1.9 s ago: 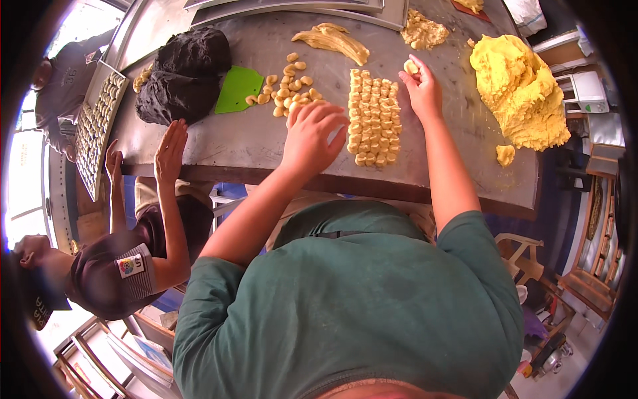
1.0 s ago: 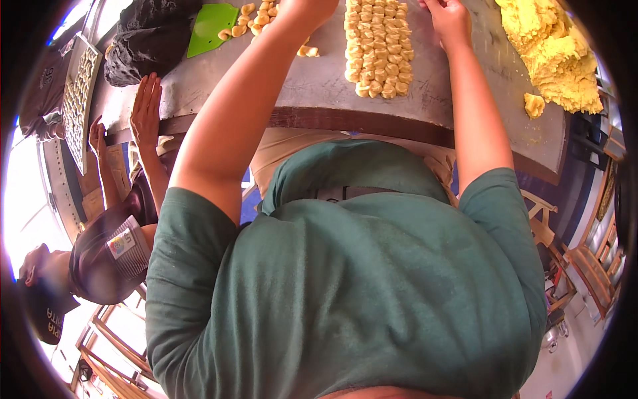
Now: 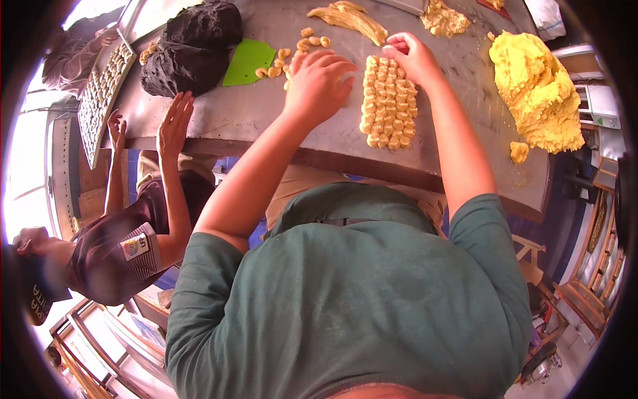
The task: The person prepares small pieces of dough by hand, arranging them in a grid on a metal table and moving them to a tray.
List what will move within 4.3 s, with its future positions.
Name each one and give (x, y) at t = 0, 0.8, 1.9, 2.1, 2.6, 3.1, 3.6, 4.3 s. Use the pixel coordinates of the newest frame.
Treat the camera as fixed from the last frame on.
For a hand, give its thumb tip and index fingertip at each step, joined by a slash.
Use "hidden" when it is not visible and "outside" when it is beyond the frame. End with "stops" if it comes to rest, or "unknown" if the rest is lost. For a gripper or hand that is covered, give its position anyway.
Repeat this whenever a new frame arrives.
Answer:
small pale dough piece: hidden hidden hidden hidden hidden hidden (407, 78) (414, 66)
left hand: (351, 78)/(353, 64) (342, 92)/(348, 86) (345, 111)/(351, 102) (345, 109)/(354, 99) (332, 115)/(347, 100) (336, 132)/(355, 122) (334, 142)/(355, 128) (339, 122)/(357, 107)
right hand: (383, 50)/(387, 45) (402, 50)/(406, 48) (412, 59)/(415, 55) (413, 60)/(417, 57) (411, 61)/(412, 55) (420, 70)/(418, 62) (407, 82)/(408, 73) (413, 69)/(410, 63)

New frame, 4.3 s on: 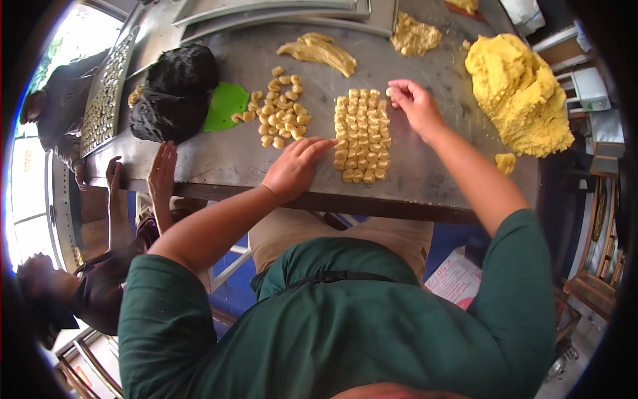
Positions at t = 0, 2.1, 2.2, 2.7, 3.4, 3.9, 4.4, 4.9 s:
small pale dough piece: hidden hidden hidden (380, 95) (410, 91) (406, 94) hidden hidden
left hand: (316, 159)/(333, 143) (327, 157)/(330, 139) (328, 163)/(332, 147) (327, 163)/(332, 148) (340, 101)/(333, 95) (344, 101)/(339, 88) (333, 167)/(334, 155) (335, 155)/(341, 149)
right hand: (388, 94)/(385, 88) (393, 95)/(392, 85) (396, 79)/(395, 73) (378, 96)/(382, 89) (406, 100)/(412, 85) (406, 93)/(409, 89) (380, 89)/(376, 71) (376, 82)/(381, 78)

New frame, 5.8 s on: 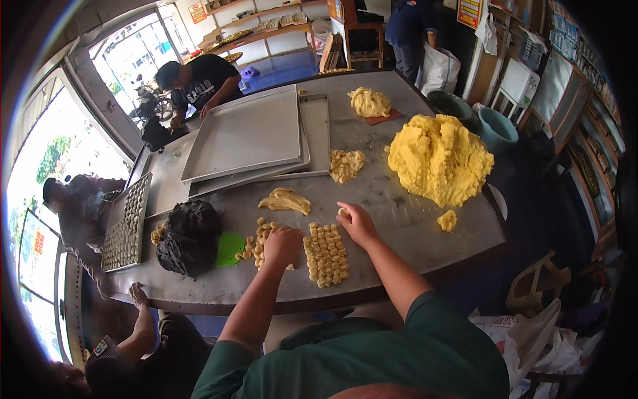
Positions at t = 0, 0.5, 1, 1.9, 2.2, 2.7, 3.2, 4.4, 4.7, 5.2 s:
left hand: (302, 236)/(300, 233) (310, 240)/(301, 229) (296, 274)/(290, 267) (303, 276)/(305, 269) (301, 273)/(303, 268) (292, 272)/(291, 266) (297, 241)/(292, 240) (305, 277)/(306, 272) (306, 276)/(305, 269) (301, 278)/(304, 269)
right hand: (340, 213)/(340, 203) (339, 213)/(341, 207) (343, 215)/(341, 209) (326, 229)/(332, 222) (340, 217)/(342, 213) (336, 218)/(336, 208) (335, 219)/(337, 212) (322, 213)/(322, 194) (341, 220)/(344, 218) (344, 221)/(346, 216)

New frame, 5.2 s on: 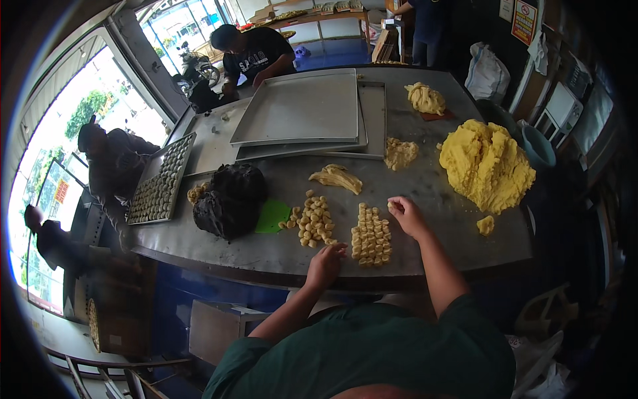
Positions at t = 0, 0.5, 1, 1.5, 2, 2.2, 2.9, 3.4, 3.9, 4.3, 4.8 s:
small pale dough piece: hidden hidden hidden hidden hidden hidden (378, 212) (409, 213) hidden hidden hidden
left hand: (339, 257)/(344, 248) (341, 255)/(340, 248) (331, 216)/(332, 212) (359, 232)/(354, 226) (347, 254)/(349, 247) (341, 252)/(343, 246) (340, 252)/(344, 244) (342, 255)/(337, 245) (324, 255)/(320, 253) (315, 249)/(311, 240) (320, 246)/(314, 231)
right hand: (389, 207)/(391, 203) (394, 205)/(396, 193) (393, 207)/(395, 203) (399, 203)/(401, 199) (407, 196)/(412, 187) (376, 175)/(374, 167) (375, 210)/(378, 206) (406, 215)/(408, 207) (381, 238)/(383, 231) (373, 236)/(374, 234) (379, 226)/(378, 219)

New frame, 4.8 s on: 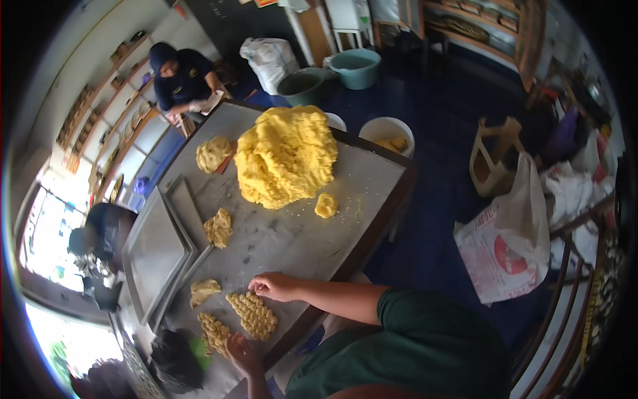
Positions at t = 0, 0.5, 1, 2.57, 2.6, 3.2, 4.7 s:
left hand: (242, 341)/(228, 336) (256, 339)/(248, 332) (258, 329)/(250, 315) (260, 330)/(251, 324) (257, 329)/(247, 323) (244, 341)/(236, 336) (236, 302)/(228, 297)
right hand: (256, 294)/(251, 290) (239, 278)/(238, 274) (258, 260)/(260, 255) (292, 284)/(289, 277) (291, 283)/(287, 277) (273, 282)/(271, 273) (266, 259)/(265, 253)

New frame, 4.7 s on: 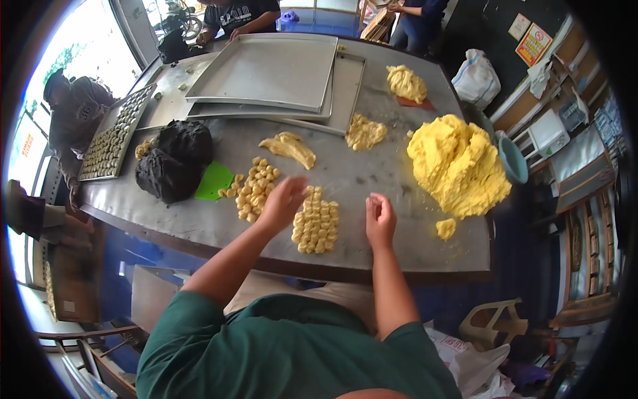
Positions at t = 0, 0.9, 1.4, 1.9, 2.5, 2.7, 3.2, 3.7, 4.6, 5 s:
small pale dough piece: hidden hidden hidden hidden hidden hidden hidden (328, 188) (348, 197) (343, 190)
left hand: (306, 193)/(305, 181) (284, 231)/(288, 222) (288, 235)/(290, 227) (285, 228)/(287, 222) (315, 196)/(312, 186) (317, 187)/(314, 175) (292, 237)/(294, 224) (284, 233)/(291, 223) (290, 245)/(290, 232) (284, 243)/(287, 234)
right hand: (370, 198)/(373, 194) (349, 200)/(353, 198) (344, 200)/(346, 194) (357, 196)/(358, 191) (350, 195)/(352, 190) (348, 198)/(354, 195) (363, 198)/(364, 191) (328, 189)/(332, 186) (349, 193)/(349, 188) (347, 191)/(347, 181)

